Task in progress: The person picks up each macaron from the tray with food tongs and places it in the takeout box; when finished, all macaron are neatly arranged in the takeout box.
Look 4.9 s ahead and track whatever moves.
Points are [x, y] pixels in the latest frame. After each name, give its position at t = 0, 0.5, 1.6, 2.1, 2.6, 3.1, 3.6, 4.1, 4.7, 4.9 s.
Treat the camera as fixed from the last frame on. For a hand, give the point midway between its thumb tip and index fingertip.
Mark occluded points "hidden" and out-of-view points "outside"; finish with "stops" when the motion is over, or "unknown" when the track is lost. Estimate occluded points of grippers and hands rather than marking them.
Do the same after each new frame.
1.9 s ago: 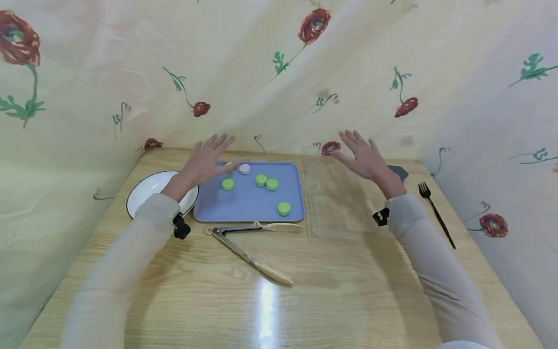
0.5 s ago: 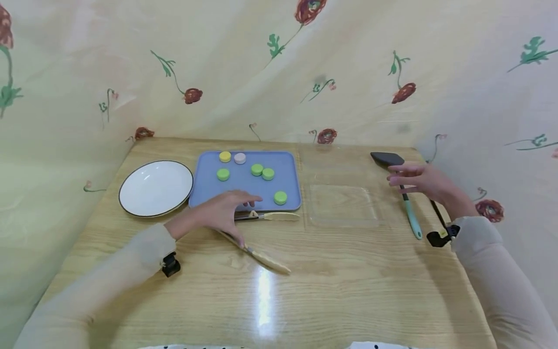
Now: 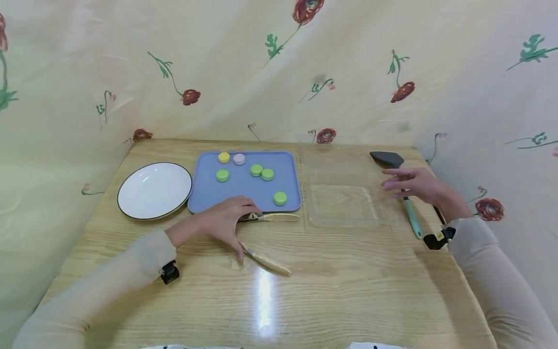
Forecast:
metal food tongs with cream tips: [248, 234] [247, 234] [243, 225] [234, 209] [220, 190] [228, 191] [233, 191] stops
left hand: [263, 237] [264, 236] [260, 225] [249, 209] [235, 189] [245, 190] [250, 191] stops

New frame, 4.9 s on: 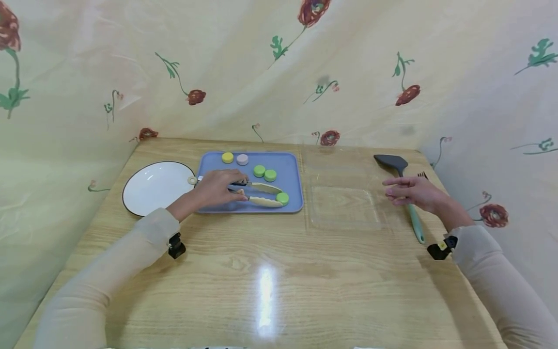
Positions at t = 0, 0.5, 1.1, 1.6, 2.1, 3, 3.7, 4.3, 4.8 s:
metal food tongs with cream tips: [240, 190] [241, 190] [240, 188] [241, 180] [251, 174] [288, 171] [318, 176] [323, 179] [325, 180]
green macaron: [282, 199] [282, 198] [282, 194] [284, 181] [296, 174] [331, 177] [359, 186] [361, 191] [361, 197]
left hand: [257, 191] [258, 191] [257, 189] [257, 181] [267, 173] [304, 171] [334, 177] [339, 182] [340, 183]

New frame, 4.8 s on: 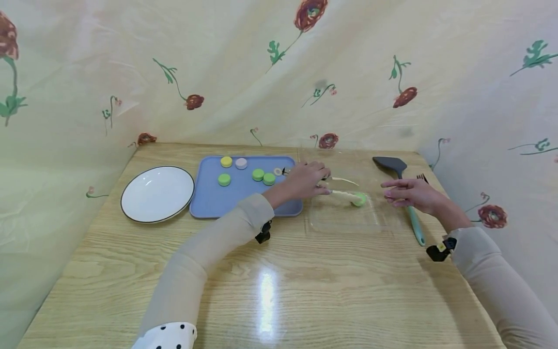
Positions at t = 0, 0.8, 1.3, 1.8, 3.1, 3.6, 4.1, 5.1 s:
metal food tongs with cream tips: [323, 182] [317, 178] [280, 172] [230, 176] [185, 181] stops
left hand: [339, 185] [334, 177] [297, 173] [247, 176] [201, 178] stops

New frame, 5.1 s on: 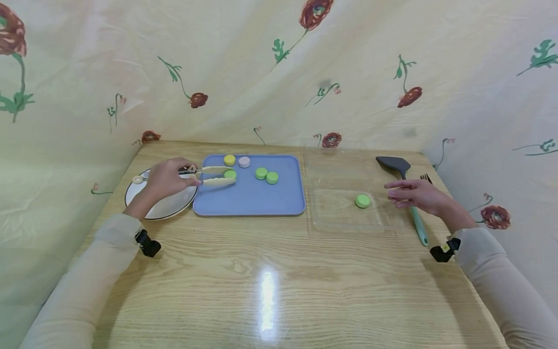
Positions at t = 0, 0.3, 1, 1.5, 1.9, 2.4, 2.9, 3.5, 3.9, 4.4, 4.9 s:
metal food tongs with cream tips: [190, 176] [191, 176] [215, 173] [240, 171] [260, 170] [288, 167] [307, 172] [315, 181] stops
green macaron: [230, 174] [232, 173] [256, 173] [281, 173] [301, 175] [329, 176] [345, 182] [349, 192] [351, 194] [351, 195] [349, 199]
left hand: [207, 176] [209, 174] [232, 173] [257, 170] [279, 171] [308, 169] [325, 174] [335, 183] stops

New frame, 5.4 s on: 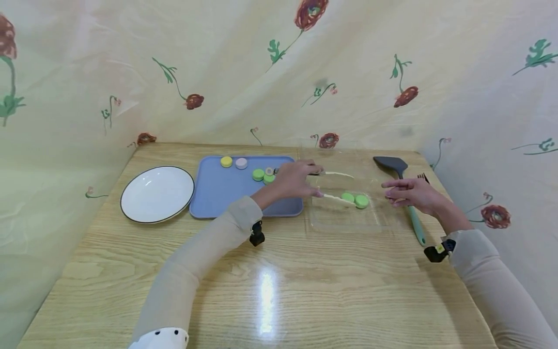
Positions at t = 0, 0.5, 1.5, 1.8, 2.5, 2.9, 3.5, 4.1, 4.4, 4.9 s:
metal food tongs with cream tips: [314, 181] [297, 177] [194, 166] [185, 166] [188, 165] [188, 165] [189, 167] stops
left hand: [333, 182] [315, 175] [213, 163] [204, 163] [206, 161] [207, 162] [209, 166] stops

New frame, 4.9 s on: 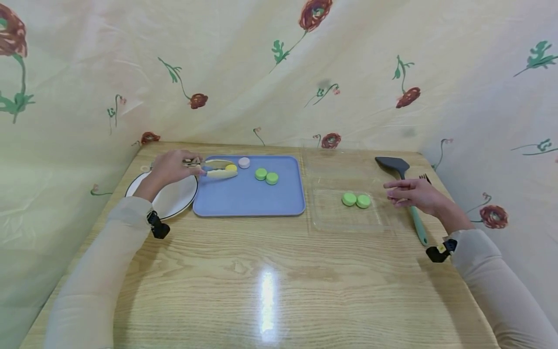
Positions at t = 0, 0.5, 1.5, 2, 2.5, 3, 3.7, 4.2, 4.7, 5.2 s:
metal food tongs with cream tips: [193, 169] [193, 170] [194, 170] [204, 167] [227, 164] [263, 163] [297, 169] [304, 174] [307, 178] [308, 178]
yellow macaron: [231, 169] [231, 168] [228, 168] [238, 166] [261, 164] [299, 166] [330, 176] [335, 183] [337, 188] [337, 188]
left hand: [212, 167] [212, 168] [214, 167] [223, 166] [246, 164] [284, 164] [317, 171] [326, 177] [328, 182] [328, 181]

